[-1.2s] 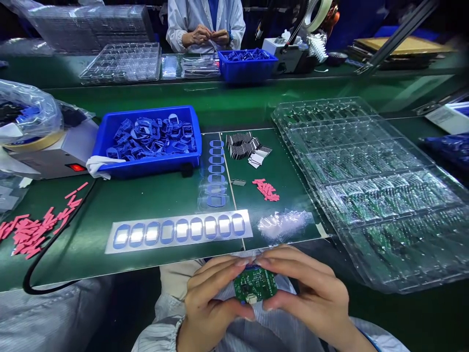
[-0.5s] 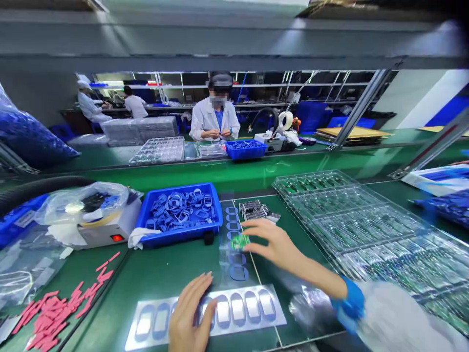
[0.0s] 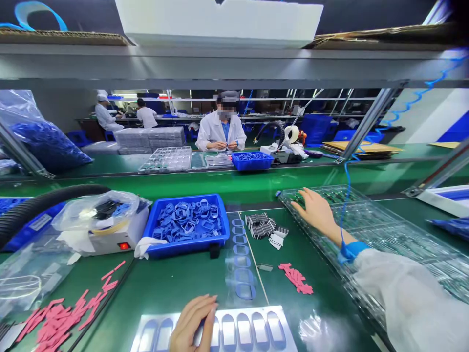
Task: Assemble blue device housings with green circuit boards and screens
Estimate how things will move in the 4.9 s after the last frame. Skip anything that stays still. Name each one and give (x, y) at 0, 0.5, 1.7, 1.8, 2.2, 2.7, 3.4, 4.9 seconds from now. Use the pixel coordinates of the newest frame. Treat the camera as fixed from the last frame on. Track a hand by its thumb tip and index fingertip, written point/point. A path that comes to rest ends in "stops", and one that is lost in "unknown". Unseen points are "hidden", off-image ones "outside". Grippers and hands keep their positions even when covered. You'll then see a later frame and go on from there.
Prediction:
green circuit board in blue housing: (283, 227) (305, 208) hidden hidden hidden hidden hidden hidden
dark LCD screen: hidden hidden (218, 256) (220, 256) outside outside outside outside
left hand: (212, 315)/(217, 311) (214, 316)/(220, 311) (209, 315)/(216, 310) (202, 320)/(206, 304) outside outside outside outside
right hand: (292, 202)/(296, 192) (299, 208)/(301, 202) (223, 254)/(224, 249) (227, 255)/(229, 255) outside outside outside outside

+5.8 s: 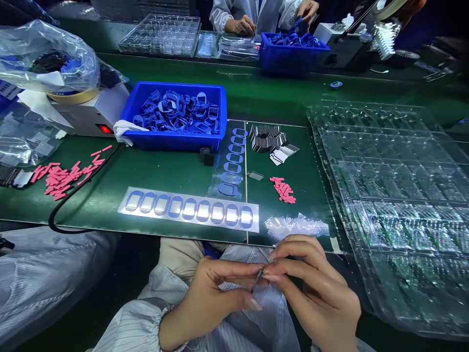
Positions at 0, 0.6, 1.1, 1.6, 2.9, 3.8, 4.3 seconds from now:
dark LCD screen: (257, 279) (230, 239) (243, 255) (245, 296) (273, 204) (281, 209) (250, 266)
blue device housing: hidden hidden hidden hidden (236, 160) (279, 272) (245, 266)
clear protective film: (265, 265) (286, 225) hidden hidden hidden hidden hidden
left hand: (266, 305)/(262, 269) (234, 246)/(232, 228) (247, 264)/(229, 207) (236, 280)/(262, 249) (248, 166)/(231, 178) (289, 304)/(279, 287) (222, 257)/(246, 254)
right hand: (272, 265)/(267, 275) (288, 236)/(289, 239) (276, 250)/(271, 231) (265, 325)/(249, 285) (282, 208)/(280, 201) (293, 223)/(285, 210) (268, 279)/(261, 254)

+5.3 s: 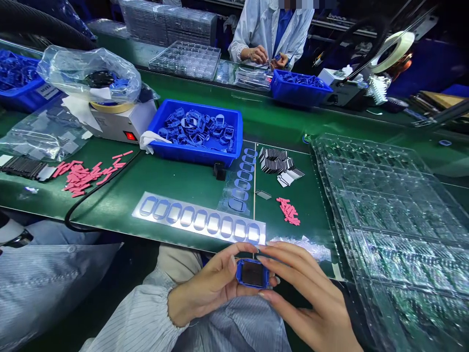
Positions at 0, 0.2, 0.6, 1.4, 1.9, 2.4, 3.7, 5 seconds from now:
dark LCD screen: (253, 274) (254, 264) (231, 254) (245, 296) (262, 322) (265, 317) (197, 298) (28, 299)
blue device housing: (253, 274) (254, 265) (231, 254) (244, 294) (262, 325) (265, 318) (197, 300) (28, 299)
white backlight panel: (264, 195) (264, 195) (263, 194) (256, 261) (268, 288) (270, 290) (221, 270) (55, 267)
left hand: (235, 261)/(262, 253) (239, 273)/(252, 240) (225, 260)/(233, 237) (232, 290)/(259, 282) (254, 331)/(280, 315) (254, 310)/(278, 310) (191, 297)/(216, 292) (21, 305)/(32, 280)
right hand: (266, 283)/(261, 262) (260, 278)/(259, 260) (263, 195)/(268, 192) (258, 277)/(257, 239) (259, 298)/(248, 281) (266, 293)/(254, 279) (227, 267)/(205, 264) (50, 265)/(43, 271)

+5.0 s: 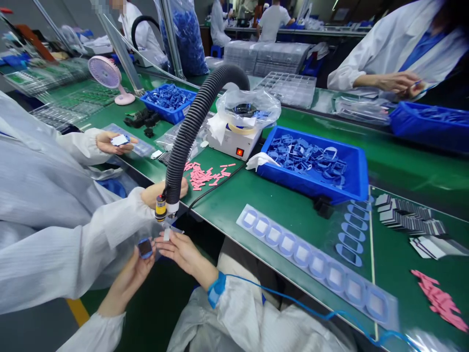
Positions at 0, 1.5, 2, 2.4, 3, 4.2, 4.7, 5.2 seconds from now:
dark LCD screen: (145, 247) outside hidden hidden hidden hidden hidden hidden
blue device housing: (145, 247) outside outside outside outside outside outside outside
white backlight panel: (166, 233) outside outside outside (405, 351) outside outside (396, 346)
pink connector strip: hidden hidden hidden (446, 285) hidden outside outside outside
left hand: (142, 250)/(149, 235) outside/(430, 338) outside/(421, 336) outside/(391, 339) (396, 341)/(393, 328) outside/(414, 332) outside/(429, 330) outside
right hand: (168, 230)/(162, 233) outside outside (457, 290)/(455, 287) outside outside outside outside

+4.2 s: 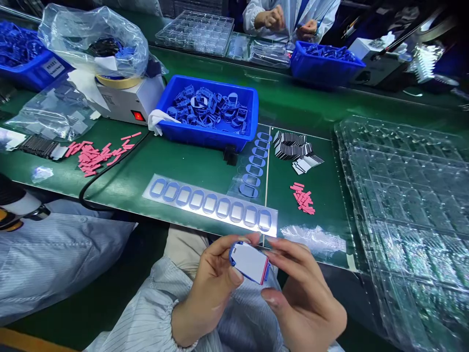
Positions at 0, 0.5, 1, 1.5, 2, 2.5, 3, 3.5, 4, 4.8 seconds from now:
dark LCD screen: hidden hidden hidden (257, 254) (220, 203) (238, 202) (239, 211) (230, 199) (259, 207) (123, 245)
blue device housing: (249, 262) (254, 257) (249, 259) (257, 254) (220, 202) (238, 201) (240, 210) (230, 199) (260, 206) (242, 242)
pink connector strip: (265, 272) (269, 263) (256, 261) hidden hidden hidden hidden hidden hidden hidden
blue-rimmed clear faceplate: (248, 191) (248, 191) (248, 191) (248, 191) (248, 191) (247, 187) (242, 188) hidden hidden (319, 196)
left hand: (240, 273)/(241, 242) (239, 271)/(246, 235) (245, 272)/(256, 261) (250, 240)/(266, 246) (220, 198)/(224, 195) (238, 196)/(242, 194) (241, 205)/(245, 201) (230, 194)/(236, 189) (263, 206)/(262, 198) (238, 245)/(243, 233)
right hand: (262, 285)/(270, 256) (262, 269)/(267, 249) (257, 268)/(258, 253) (253, 271)/(260, 225) (286, 205)/(273, 193) (257, 201)/(258, 194) (249, 195)/(260, 185) (259, 203)/(270, 196) (264, 211)/(259, 196) (309, 201)/(300, 186)

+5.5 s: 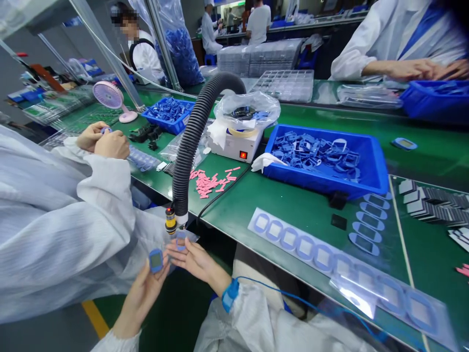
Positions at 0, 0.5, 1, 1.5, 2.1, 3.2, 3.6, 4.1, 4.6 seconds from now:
dark LCD screen: (155, 260) (158, 260) (231, 267) (393, 320) (417, 317) hidden hidden hidden hidden
blue device housing: (155, 260) (158, 260) (231, 267) (394, 322) (418, 318) (451, 337) (448, 336) (432, 322) (431, 341)
blue-rimmed clear faceplate: (183, 240) (183, 237) (274, 316) outside outside (466, 350) (446, 337) (428, 323) (424, 341)
left hand: (155, 262)/(158, 247) (160, 260)/(161, 251) (229, 262)/(232, 257) (379, 304)/(396, 304) (390, 299)/(412, 292) (454, 346)/(442, 323) (429, 345)/(444, 324) (411, 331)/(460, 328) (398, 335)/(460, 339)
right hand: (184, 235)/(174, 241) (186, 230)/(176, 236) (289, 325)/(256, 303) outside/(454, 347) outside outside (440, 351)/(457, 320) (419, 337)/outside (434, 342)/(436, 344)

